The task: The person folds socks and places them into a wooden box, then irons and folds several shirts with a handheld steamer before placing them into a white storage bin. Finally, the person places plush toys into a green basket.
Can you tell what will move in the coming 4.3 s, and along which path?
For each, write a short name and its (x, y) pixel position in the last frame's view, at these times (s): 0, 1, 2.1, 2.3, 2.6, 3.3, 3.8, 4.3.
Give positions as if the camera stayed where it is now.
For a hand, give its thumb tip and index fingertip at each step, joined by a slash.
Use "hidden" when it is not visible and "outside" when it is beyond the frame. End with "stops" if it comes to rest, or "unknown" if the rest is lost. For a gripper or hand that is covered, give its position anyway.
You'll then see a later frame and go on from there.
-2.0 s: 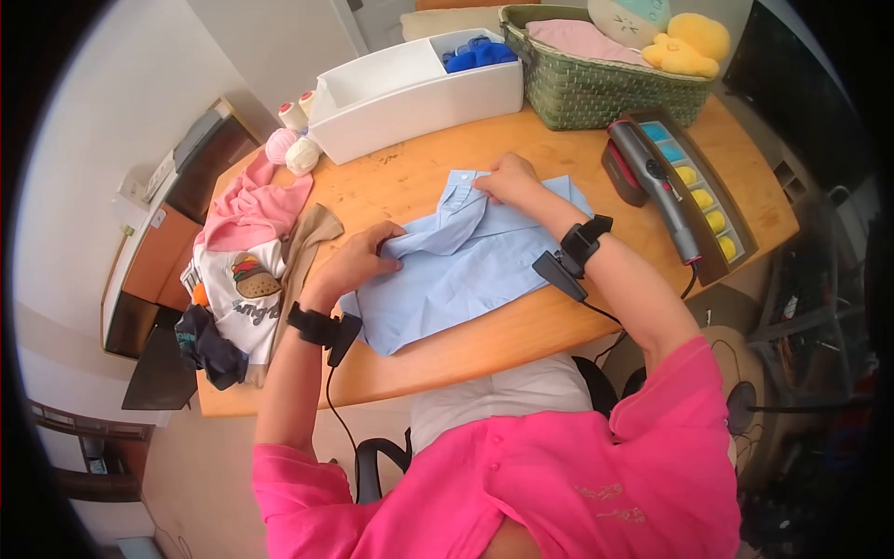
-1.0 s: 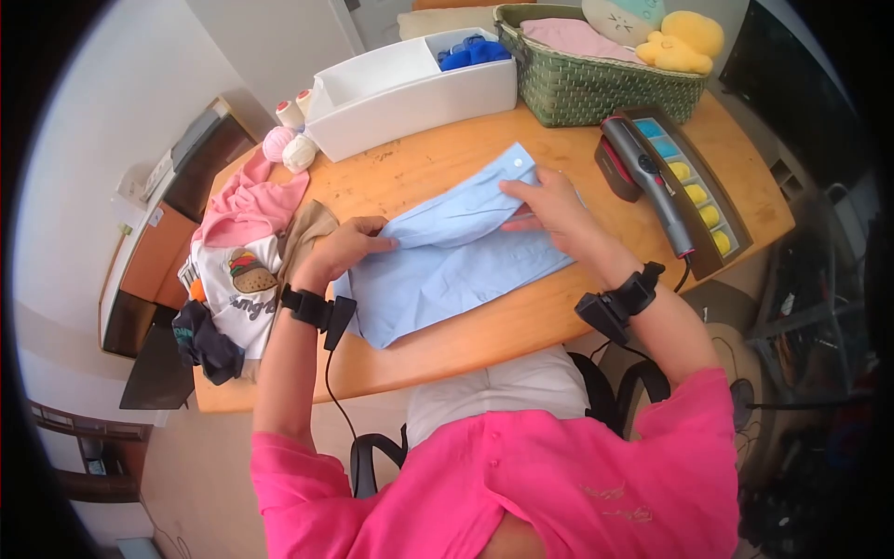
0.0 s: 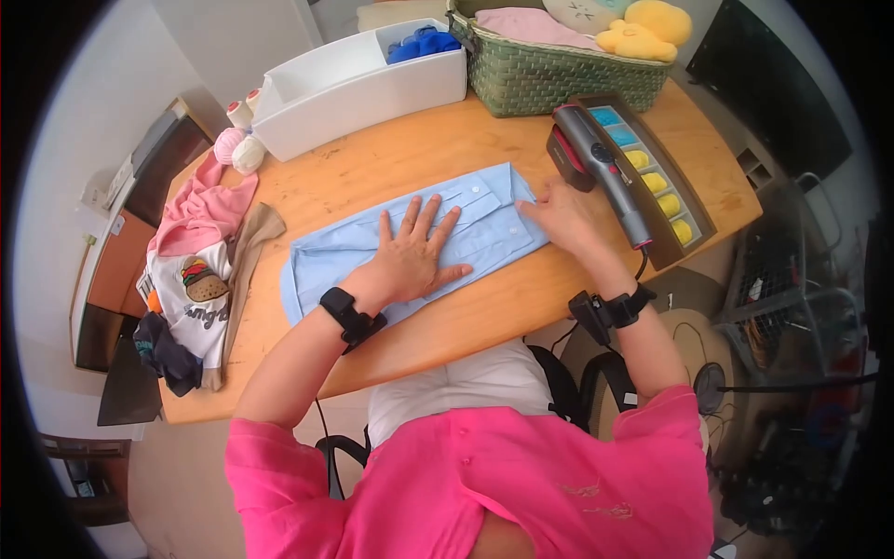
light blue button-up shirt: (416, 249) (352, 285) (298, 281) (305, 274) (325, 262) (337, 275) (328, 287) (329, 286)
left hand: (466, 267)/(452, 208) (337, 204)/(366, 208) (265, 259)/(277, 256) (277, 250)/(289, 248) (280, 249)/(294, 245) (296, 265)/(308, 261) (299, 272)/(307, 267) (300, 277)/(307, 270)
right hand: (518, 206)/(548, 183) (341, 239)/(351, 206) (336, 362)/(312, 329) (306, 350)/(304, 315) (308, 309)/(306, 271) (339, 359)/(342, 337) (334, 312)/(336, 245) (335, 301)/(340, 233)

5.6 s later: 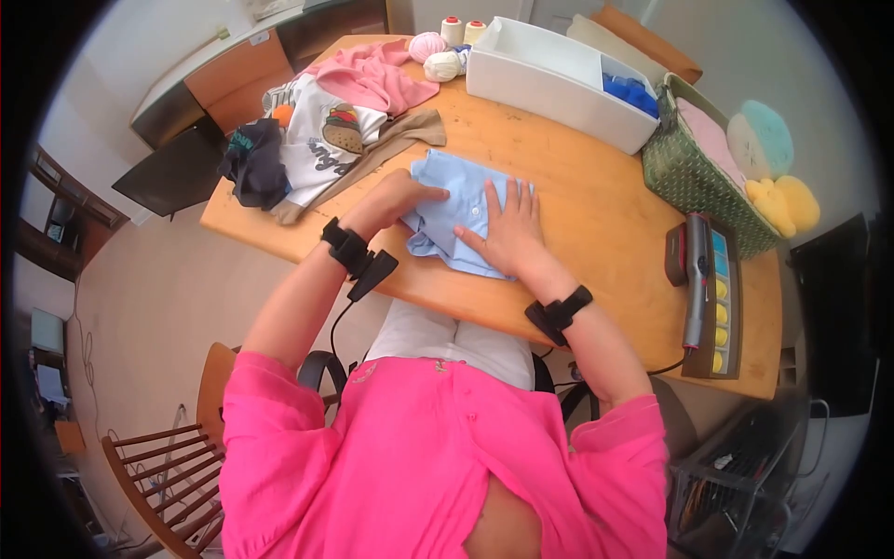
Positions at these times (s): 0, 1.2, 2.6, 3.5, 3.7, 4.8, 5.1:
light blue button-up shirt: (461, 212) (547, 200) (556, 26) (565, 36) (545, 53) (534, 66) (531, 62)
left hand: (451, 192)/(429, 204) (556, 217)/(562, 200) (504, 162)/(510, 170) stops
right hand: (458, 230)/(494, 181) (596, 197)/(577, 194) (569, 21)/(574, 19) (574, 13)/(570, 13) (542, 27)/(540, 30) (554, 93)/(567, 82) (548, 84)/(561, 78)

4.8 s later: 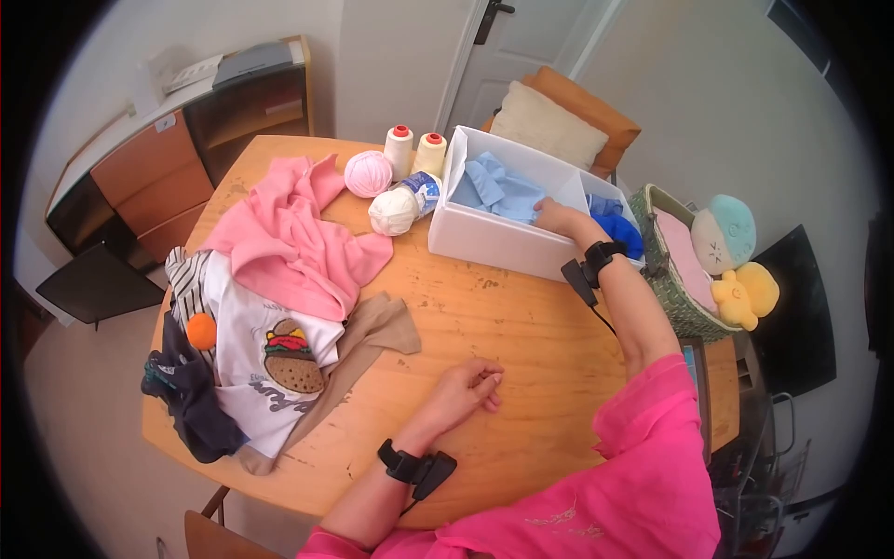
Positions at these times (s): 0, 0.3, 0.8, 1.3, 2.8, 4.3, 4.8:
pink polo shirt: (298, 245) (298, 245) (298, 245) (298, 245) (298, 245) (302, 233) (312, 230)
left hand: (498, 376)/(500, 373) (498, 376)/(501, 372) (499, 377)/(501, 373) (499, 376)/(500, 374) (501, 376)/(502, 373) (342, 294)/(307, 276) (330, 273)/(324, 274)
right hand: (527, 232)/(536, 207) (521, 223)/(530, 204) (541, 231)/(532, 210) (535, 239)/(536, 232) (516, 230)/(537, 242) (508, 253)/(537, 247) (506, 254)/(536, 248)

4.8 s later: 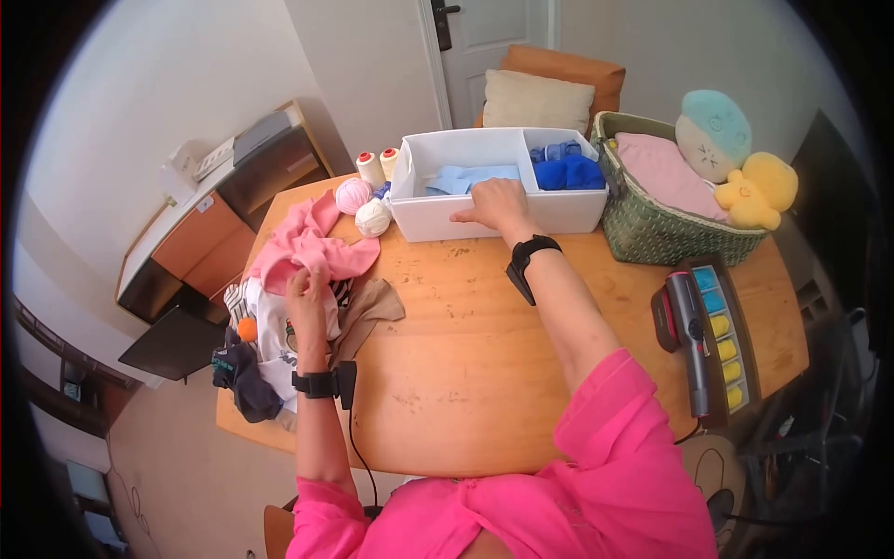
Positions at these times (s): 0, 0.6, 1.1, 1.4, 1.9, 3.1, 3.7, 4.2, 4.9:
pink polo shirt: (313, 247) (296, 268) (298, 306) (328, 380) (374, 416) (337, 428) (372, 448) (474, 362) (493, 359)
left hand: (318, 270)/(319, 273) (233, 238)/(248, 246) (204, 258)/(199, 249) (175, 362)/(168, 328) (222, 428)/(201, 391) (231, 414)/(214, 400) (236, 437)/(212, 427) (338, 377)/(344, 338) (410, 377)/(426, 363)
right hand: (453, 222)/(485, 209) (454, 221)/(484, 209) (454, 222)/(483, 208) (454, 222)/(483, 208) (454, 220)/(484, 205) (374, 419)/(372, 338) (422, 409)/(411, 397) (604, 226)/(581, 202) (453, 230)/(450, 213)

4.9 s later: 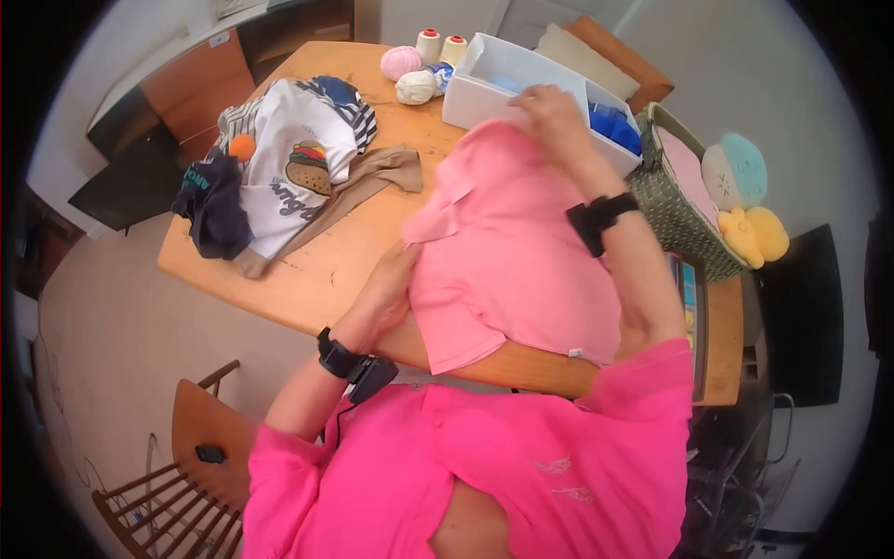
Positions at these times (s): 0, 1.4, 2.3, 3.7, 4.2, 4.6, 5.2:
pink polo shirt: (510, 252) (521, 268) (540, 263) (520, 268) (511, 272) (514, 263) (524, 266)
gray and pink handheld steamer: (668, 301) (668, 301) (668, 301) (629, 241) (549, 213) (626, 245) (539, 274)
left hand: (423, 240)/(437, 234) (479, 167)/(467, 150) (515, 243)/(541, 192) (457, 248)/(466, 202) (449, 252)/(462, 196) stops
right hand: (518, 119)/(523, 104) (613, 344)/(624, 341) (613, 346)/(623, 340) (621, 279)/(623, 279) (547, 250)/(551, 249) (613, 266)/(616, 273) (540, 338)/(551, 329)

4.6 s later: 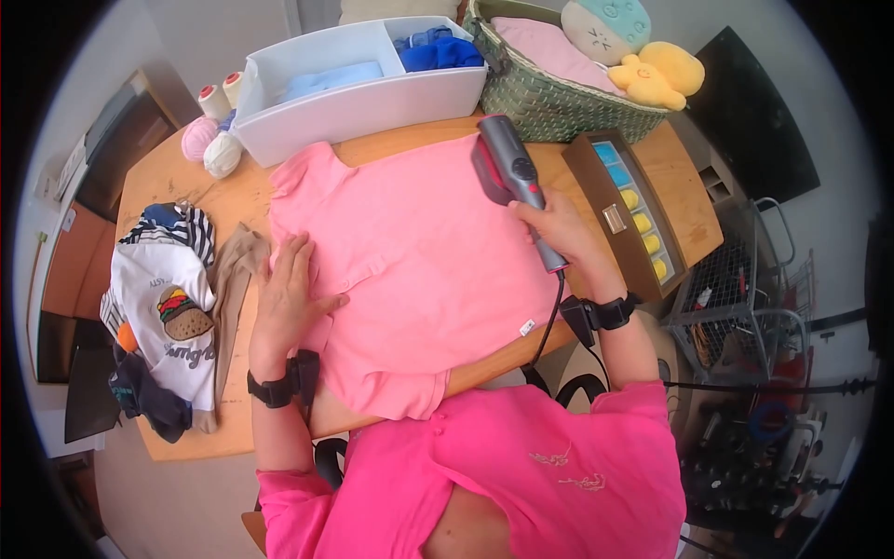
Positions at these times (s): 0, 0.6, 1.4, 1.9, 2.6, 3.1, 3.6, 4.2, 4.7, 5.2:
gray and pink handheld steamer: (514, 176) (416, 291) (576, 283) (431, 302) (476, 291) (577, 263) (480, 218) (544, 227) (565, 247) (570, 281)
left hand: (336, 301)/(308, 241) (336, 297)/(310, 241) (335, 297)/(311, 240) (298, 273)/(311, 243) (307, 277)/(310, 241) (306, 275)/(309, 241) stops
right hand: (511, 207)/(520, 209) (463, 350)/(474, 327) (570, 326)/(575, 319) (471, 361)/(475, 326) (502, 350)/(510, 320) (574, 307)/(578, 303) (500, 269)/(508, 262) (552, 279)/(559, 272) (568, 301)/(575, 296) (577, 334)/(583, 323)

